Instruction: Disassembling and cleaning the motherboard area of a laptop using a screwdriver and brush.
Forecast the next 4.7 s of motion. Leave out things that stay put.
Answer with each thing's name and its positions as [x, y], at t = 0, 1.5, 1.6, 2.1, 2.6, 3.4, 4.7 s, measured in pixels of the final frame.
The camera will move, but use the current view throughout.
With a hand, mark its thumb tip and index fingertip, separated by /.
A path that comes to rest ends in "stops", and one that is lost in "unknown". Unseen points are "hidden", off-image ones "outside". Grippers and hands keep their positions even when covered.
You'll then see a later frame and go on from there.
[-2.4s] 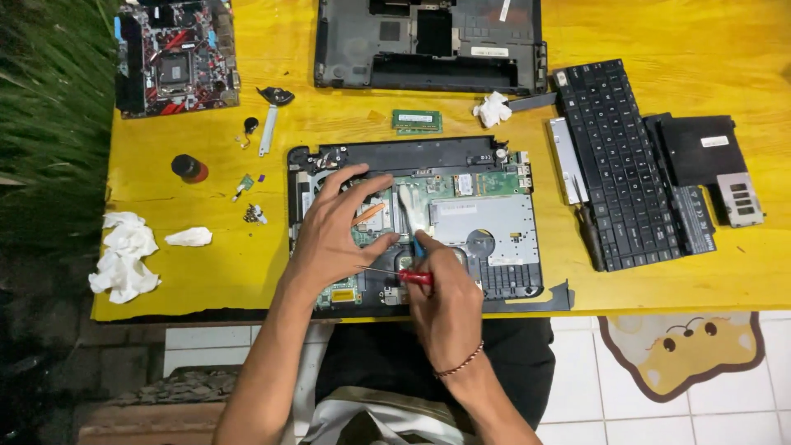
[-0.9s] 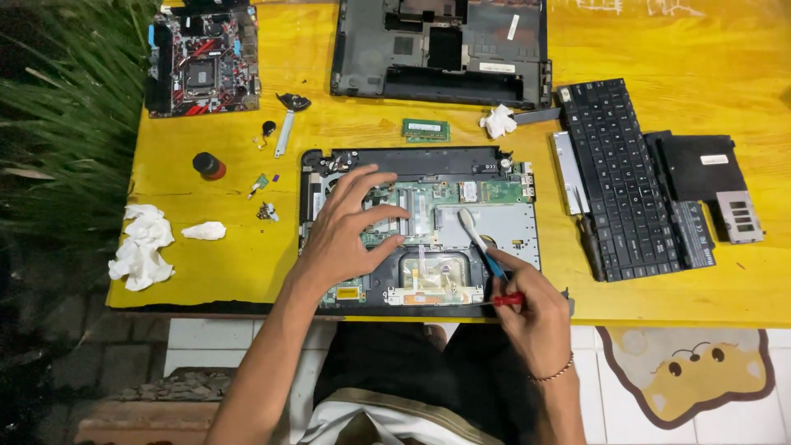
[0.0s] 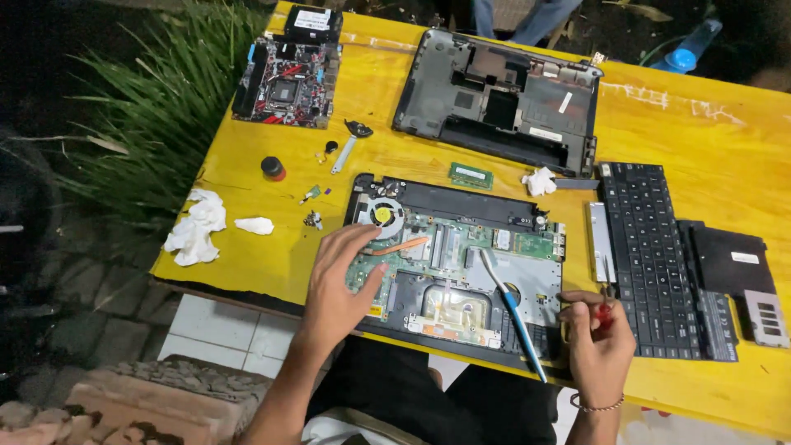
red-handled screwdriver: [604, 309] [601, 312] [604, 312] [604, 312] [612, 310] [529, 241] [528, 251]
green RAM stick: [471, 174] [478, 175] [480, 175] [480, 165] [471, 186] [475, 233] [494, 233]
left hand: [383, 265]/[379, 231] [439, 172]/[475, 157] [440, 171]/[477, 159] [445, 162]/[481, 159] [456, 192]/[466, 170] [470, 218]/[484, 218] [471, 214]/[483, 202]
right hand: [579, 302]/[577, 310] [582, 301]/[575, 313] [583, 300]/[573, 308] [582, 301]/[579, 313] [590, 292]/[590, 324] [480, 238]/[509, 255] [477, 255]/[520, 259]

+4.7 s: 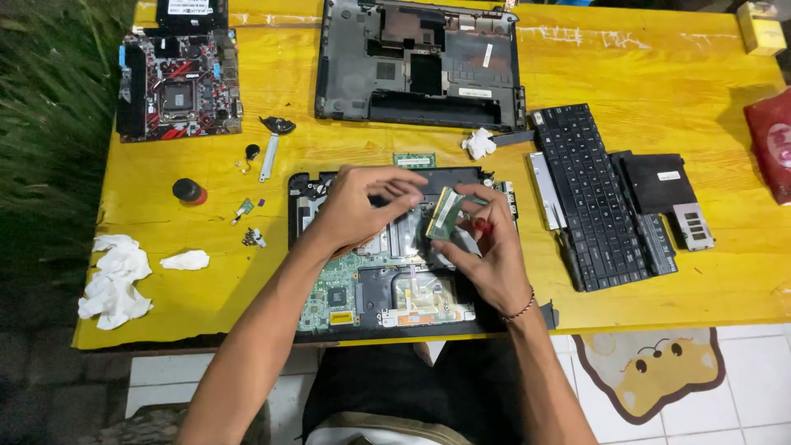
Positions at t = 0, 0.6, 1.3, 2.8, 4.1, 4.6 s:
red-handled screwdriver: [481, 225] [473, 234] [466, 239] [454, 248] [482, 210] [468, 222]
green RAM stick: [444, 215] [441, 214] [435, 218] [424, 225] [421, 229] [418, 223]
left hand: [417, 200]/[426, 183] [425, 222]/[428, 222] [421, 213]/[423, 220] [419, 188]/[414, 206] [421, 198]/[418, 205] [415, 192]/[412, 200]
right hand: [432, 240]/[475, 235] [430, 238]/[466, 239] [429, 243]/[456, 241] [416, 251]/[442, 252] [435, 218]/[461, 232] [429, 234]/[455, 245]

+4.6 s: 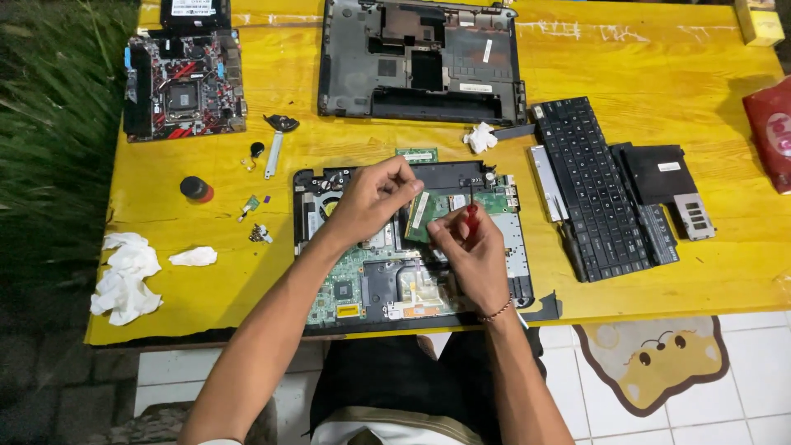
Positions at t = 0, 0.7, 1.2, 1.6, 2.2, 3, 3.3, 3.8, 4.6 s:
red-handled screwdriver: [471, 215] [485, 221] [462, 225] [485, 229] [482, 223] [538, 227] [536, 223] [543, 223] [475, 133]
green RAM stick: [421, 216] [416, 205] [420, 215] [441, 210] [446, 215] [494, 219] [492, 217] [494, 215] [445, 140]
left hand: [418, 186]/[416, 194] [408, 175]/[405, 187] [416, 183]/[415, 197] [397, 158]/[392, 188] [389, 143]/[384, 170] [382, 203]/[381, 200] [378, 194]/[382, 195] [384, 200]/[387, 200] [391, 175]/[411, 144]
right hand: [433, 228]/[459, 237] [446, 232]/[474, 242] [419, 245]/[458, 237] [439, 240]/[478, 242] [450, 238]/[481, 235] [495, 238]/[526, 242] [492, 239]/[521, 244] [491, 237]/[531, 240] [449, 159]/[475, 153]

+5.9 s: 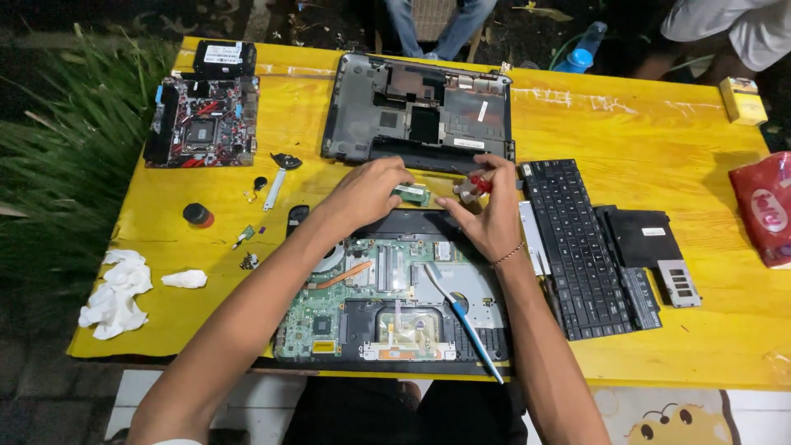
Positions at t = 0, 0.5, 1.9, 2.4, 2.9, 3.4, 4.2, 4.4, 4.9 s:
red-handled screwdriver: [476, 182] [480, 180] [489, 180] [488, 182] [455, 201] [406, 215] [404, 221] [406, 219] [408, 215]
left hand: [400, 199]/[412, 181] [402, 200]/[418, 179] [366, 261]/[372, 241] [352, 240]/[366, 229] [368, 223]/[377, 222] [377, 230]/[380, 218] [370, 232]/[372, 232] stops
right hand: [439, 198]/[478, 188] [442, 194]/[479, 185] [465, 182]/[487, 190] [466, 184]/[488, 192] [425, 219]/[454, 219] [380, 245]/[406, 234] [383, 242]/[405, 236] stops

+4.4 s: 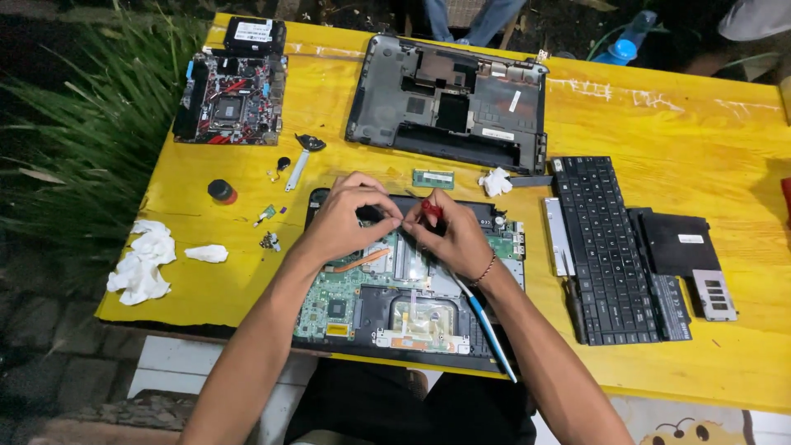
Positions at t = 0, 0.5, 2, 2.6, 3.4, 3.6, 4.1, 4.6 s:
red-handled screwdriver: [429, 209] [431, 205] [431, 206] [451, 196] [460, 181] [475, 181] [446, 220] [464, 272]
left hand: [392, 221]/[394, 221] [398, 221]/[395, 224] [397, 220]/[397, 222] [385, 229]/[381, 231] [322, 235]/[331, 219] [335, 263]/[340, 246] [327, 257]/[324, 221] [324, 266]/[325, 205]
right hand: [405, 228]/[428, 225] [406, 226]/[428, 223] [404, 226]/[430, 226] [432, 208]/[456, 212] [474, 188]/[467, 204] [490, 180]/[486, 197] [430, 219]/[429, 218] [468, 275]/[466, 274]

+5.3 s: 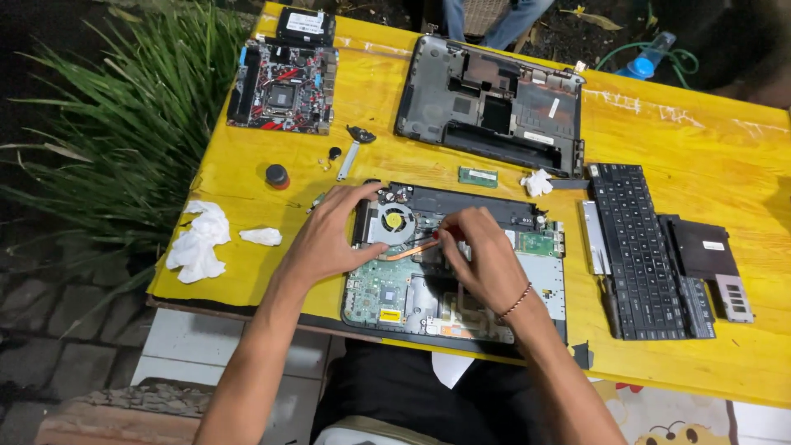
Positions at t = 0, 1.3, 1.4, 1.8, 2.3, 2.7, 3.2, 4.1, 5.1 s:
red-handled screwdriver: [435, 235] hidden hidden hidden hidden [554, 256] [515, 240] hidden hidden
left hand: [385, 249]/[384, 187] [383, 249]/[381, 187] [382, 249]/[381, 187] [382, 247]/[381, 189] [383, 248]/[381, 193] [391, 249]/[396, 217] [391, 250]/[380, 193] [384, 247]/[369, 199] [384, 247]/[371, 196]
right hand: [442, 234]/[440, 234] [413, 224]/[414, 218] [409, 225]/[405, 216] [411, 228]/[411, 217] [421, 227]/[410, 215] [538, 256]/[540, 240] [493, 243]/[497, 228] [385, 187]/[384, 183] [370, 197]/[376, 185]

